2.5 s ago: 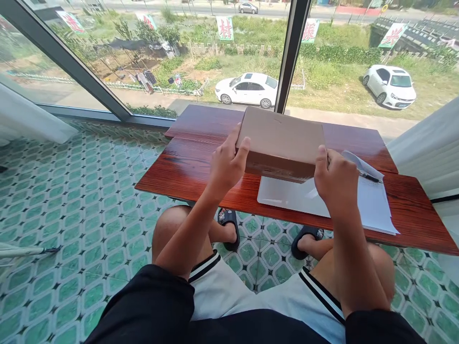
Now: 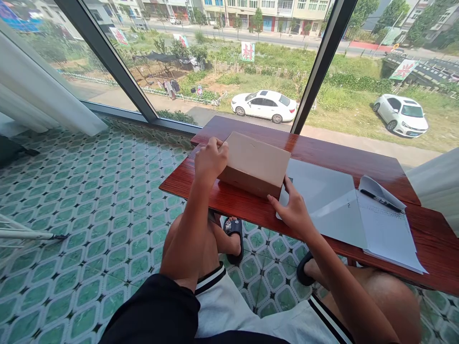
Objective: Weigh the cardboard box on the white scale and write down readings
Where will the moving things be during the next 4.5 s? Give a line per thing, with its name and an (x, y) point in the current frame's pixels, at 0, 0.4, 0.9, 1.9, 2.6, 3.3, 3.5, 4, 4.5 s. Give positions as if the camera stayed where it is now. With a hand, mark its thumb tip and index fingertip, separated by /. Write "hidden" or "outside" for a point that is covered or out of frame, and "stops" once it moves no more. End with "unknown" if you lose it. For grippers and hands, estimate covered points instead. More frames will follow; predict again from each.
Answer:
black pen: (382, 201) (382, 201) (382, 201) (382, 201) (382, 201) (380, 201) (395, 194) outside (418, 214)
left hand: (223, 146)/(223, 147) (223, 147)/(224, 149) (227, 140)/(222, 135) (320, 211)/(339, 213) (382, 280)/(387, 280) (382, 271)/(394, 273) (380, 271)/(390, 272) (380, 271)/(391, 275) (381, 273)/(394, 275)
right hand: (270, 195)/(279, 171) (263, 202)/(281, 170) (278, 193)/(289, 171) (390, 195)/(383, 194) (383, 201)/(381, 194) (382, 207)/(381, 205) (397, 204)/(395, 204) (429, 208)/(434, 218) (375, 197)/(378, 208)

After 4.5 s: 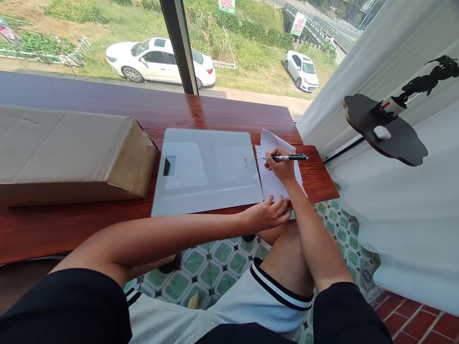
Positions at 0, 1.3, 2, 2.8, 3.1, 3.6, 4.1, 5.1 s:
right hand: (264, 151)/(271, 160) (261, 153)/(268, 162) (262, 154)/(269, 162) (263, 153)/(269, 162) (262, 153)/(269, 162) (263, 153)/(269, 162) (265, 153)/(269, 162) (294, 151)/(296, 146)

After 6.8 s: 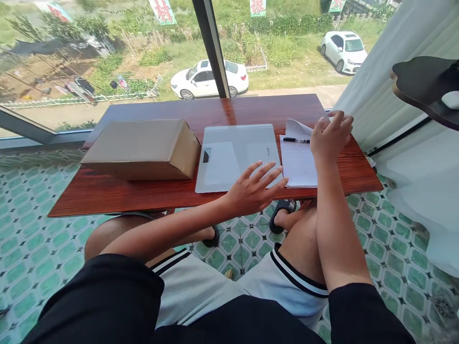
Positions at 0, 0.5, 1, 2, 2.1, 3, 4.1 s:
left hand: (272, 192)/(286, 180) (151, 137)/(146, 115) (45, 138)/(45, 123) (82, 149)/(97, 144) (84, 150)/(101, 147) (85, 149)/(106, 150) (69, 146)/(90, 142)
right hand: (323, 120)/(326, 117) (283, 120)/(285, 116) (258, 131)/(260, 126) (168, 171)/(183, 147) (167, 165)/(182, 147) (163, 157)/(188, 140) unknown

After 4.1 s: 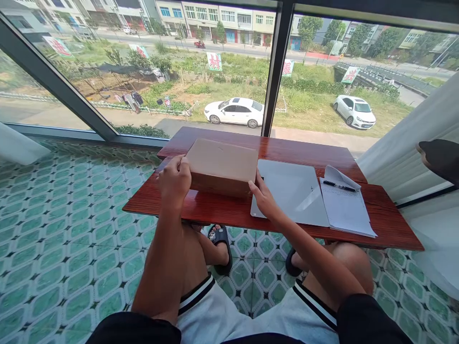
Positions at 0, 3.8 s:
brown cardboard box: (222, 167) (304, 176)
left hand: (183, 159)/(188, 157) (269, 178)/(268, 165)

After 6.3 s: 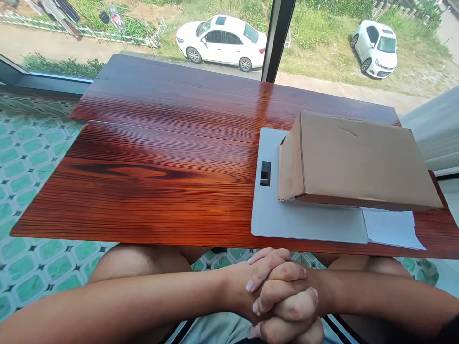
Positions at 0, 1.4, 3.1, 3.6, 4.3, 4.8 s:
right hand: (301, 262)/(315, 281) (304, 265)/(311, 284) (300, 266)/(310, 277) (301, 267)/(309, 280) (290, 263)/(312, 281) (290, 260)/(305, 277)

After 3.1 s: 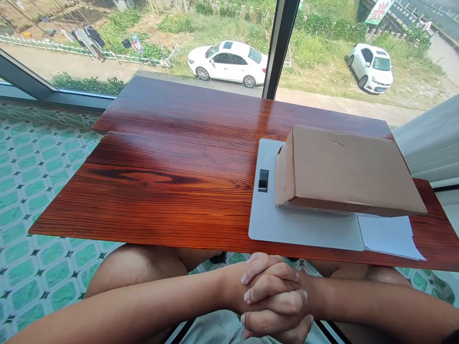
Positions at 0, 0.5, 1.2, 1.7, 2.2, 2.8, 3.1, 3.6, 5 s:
right hand: (295, 270)/(305, 281) (296, 272)/(304, 284) (284, 264)/(305, 284) (284, 263)/(299, 281) (287, 258)/(300, 273) (283, 258)/(293, 271) (287, 257)/(298, 273) (290, 260)/(297, 272) (293, 266)/(304, 281)

